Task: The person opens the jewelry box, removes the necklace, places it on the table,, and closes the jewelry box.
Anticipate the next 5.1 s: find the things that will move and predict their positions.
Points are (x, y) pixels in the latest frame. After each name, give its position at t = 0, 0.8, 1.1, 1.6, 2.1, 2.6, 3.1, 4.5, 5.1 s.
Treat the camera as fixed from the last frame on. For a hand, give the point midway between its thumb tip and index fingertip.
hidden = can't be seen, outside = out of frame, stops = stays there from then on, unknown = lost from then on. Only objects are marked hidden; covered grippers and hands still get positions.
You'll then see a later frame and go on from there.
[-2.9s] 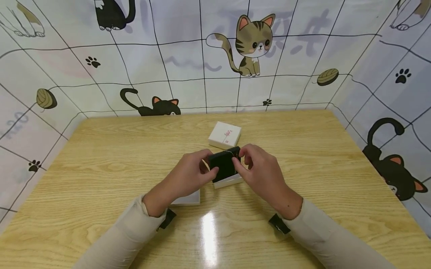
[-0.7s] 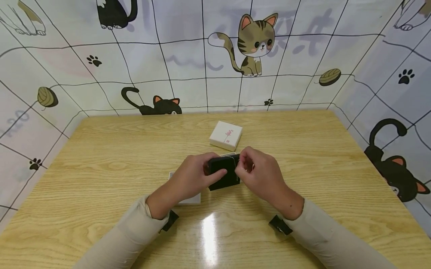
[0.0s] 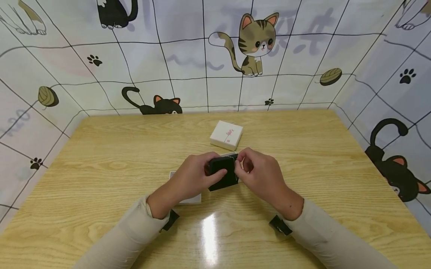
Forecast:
black foam jewelry pad: (224, 172) (223, 171) (223, 172) (223, 172) (224, 172) (224, 175) (227, 182) (226, 200) (222, 203)
silver pendant necklace: (232, 158) (232, 156) (232, 157) (233, 157) (234, 158) (236, 160) (237, 164) (238, 169) (237, 171)
left hand: (228, 169) (228, 169) (228, 169) (228, 169) (228, 170) (228, 173) (229, 180) (232, 192) (227, 180)

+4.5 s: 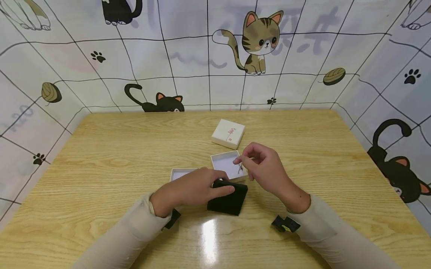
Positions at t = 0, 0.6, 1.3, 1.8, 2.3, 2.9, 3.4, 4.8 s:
silver pendant necklace: (240, 167) (239, 169) (237, 172) (235, 175) (234, 169) (234, 164) (233, 164) (229, 176)
left hand: (233, 191) (229, 179) (231, 173) (233, 177) (225, 170) (223, 164) (226, 158) (234, 164)
right hand: (245, 160) (244, 163) (242, 167) (240, 170) (241, 168) (244, 165) (240, 168) (233, 169)

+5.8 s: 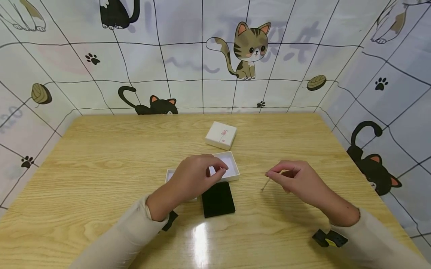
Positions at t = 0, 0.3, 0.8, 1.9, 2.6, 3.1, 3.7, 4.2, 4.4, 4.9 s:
silver pendant necklace: (265, 184) (273, 189) (270, 175) (259, 154) (260, 153) (269, 147) stops
left hand: (228, 172) (229, 174) (229, 176) (231, 178) (231, 179) (229, 176) (218, 187) (220, 201) (220, 202) (222, 207)
right hand: (270, 176) (278, 177) (274, 162) (260, 140) (260, 140) (250, 143) (235, 160) (235, 169) (237, 169) (240, 172)

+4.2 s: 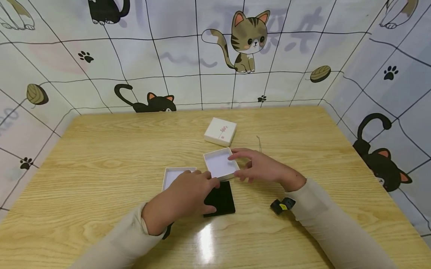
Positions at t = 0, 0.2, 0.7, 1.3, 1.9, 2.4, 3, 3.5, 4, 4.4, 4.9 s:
black foam jewelry pad: (218, 199) (220, 202) (221, 202) (224, 201) (221, 199) (218, 178) (219, 178) (220, 180) stops
white jewelry box base: (222, 164) (224, 165) (226, 162) (227, 163) (228, 167) (233, 168) (236, 178) (237, 180) (224, 196) stops
left hand: (218, 200) (218, 202) (220, 207) (225, 204) (223, 201) (218, 182) (219, 183) (221, 184) stops
right hand: (234, 168) (236, 167) (239, 171) (239, 168) (238, 160) (236, 162) (234, 168) (238, 169) (237, 170) (237, 171) (232, 174)

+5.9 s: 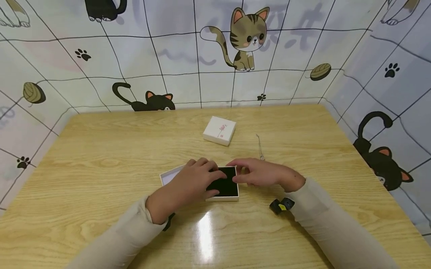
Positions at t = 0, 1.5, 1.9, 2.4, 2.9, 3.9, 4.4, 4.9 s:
white jewelry box lid: (170, 177) (170, 177) (170, 177) (170, 177) (175, 181) (182, 187) stops
left hand: (225, 186) (227, 190) (227, 190) (227, 190) (217, 176) (194, 172) stops

